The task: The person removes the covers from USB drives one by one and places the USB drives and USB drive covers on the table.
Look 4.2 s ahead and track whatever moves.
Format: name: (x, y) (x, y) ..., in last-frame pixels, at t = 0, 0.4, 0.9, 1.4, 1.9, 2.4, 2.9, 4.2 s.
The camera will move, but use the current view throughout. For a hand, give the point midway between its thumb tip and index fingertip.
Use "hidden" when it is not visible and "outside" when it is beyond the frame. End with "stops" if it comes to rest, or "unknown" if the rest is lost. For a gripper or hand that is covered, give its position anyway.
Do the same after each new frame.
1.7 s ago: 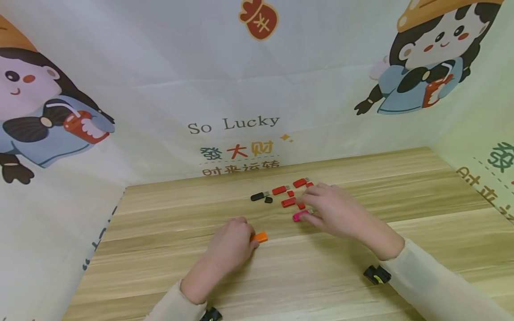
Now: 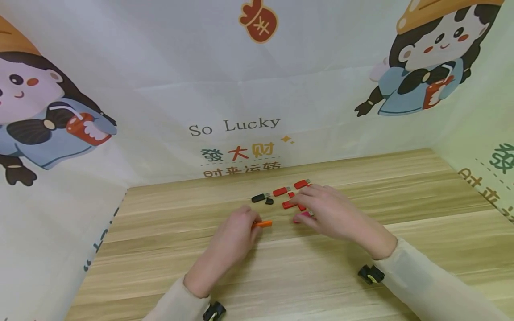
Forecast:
orange USB drive: (261, 225) (268, 215) (275, 207) (278, 203) (279, 202) stops
orange USB drive cover: (269, 223) (276, 213) (283, 206) (287, 201) (288, 201) (288, 202) stops
left hand: (255, 222) (262, 212) (268, 205) (272, 201) (273, 201) (274, 201) stops
right hand: (283, 208) (279, 206) stops

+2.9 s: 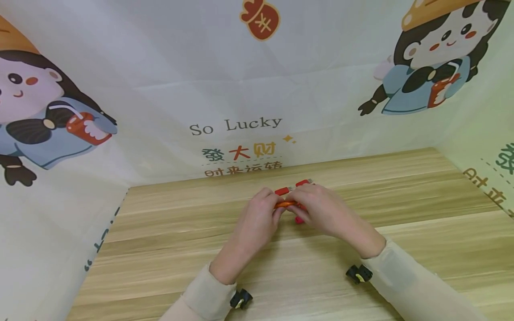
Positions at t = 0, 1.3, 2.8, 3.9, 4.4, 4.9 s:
orange USB drive: (282, 205) (283, 206) (281, 204) (274, 204) (268, 202) (269, 203)
orange USB drive cover: (291, 203) (292, 205) (291, 202) (296, 201) (302, 202) (307, 207)
left hand: (277, 202) (279, 203) (277, 201) (270, 202) (266, 200) (265, 200)
right hand: (278, 203) (279, 203) (278, 202) (282, 203) (288, 204) (294, 206)

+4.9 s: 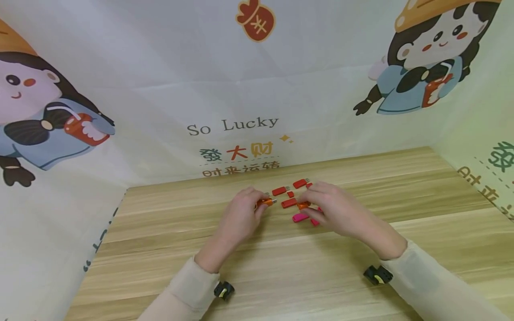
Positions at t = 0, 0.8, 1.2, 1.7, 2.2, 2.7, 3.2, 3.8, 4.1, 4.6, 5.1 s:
orange USB drive cover: (304, 206) (308, 211) (308, 213) (310, 213) (310, 213) (309, 213) (307, 213) (297, 211) (291, 210) (283, 209) (278, 211)
left hand: (262, 200) (261, 202) (261, 202) (261, 203) (261, 205) (262, 205) (261, 203) (259, 198) (256, 200) (248, 205) (242, 212)
right hand: (291, 205) (295, 210) (296, 211) (296, 212) (296, 212) (296, 213) (295, 212) (286, 210) (282, 209) (276, 209) (269, 211)

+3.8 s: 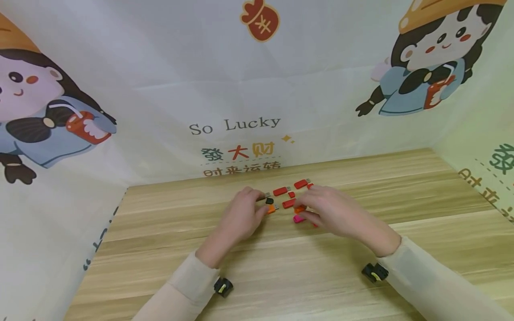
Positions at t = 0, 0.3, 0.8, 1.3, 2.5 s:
orange USB drive cover: (299, 211) (292, 210) (284, 209) (279, 211) (279, 215)
left hand: (260, 198) (257, 200) (250, 205) (243, 212) (240, 214)
right hand: (288, 210) (283, 209) (277, 209) (271, 210) (270, 210)

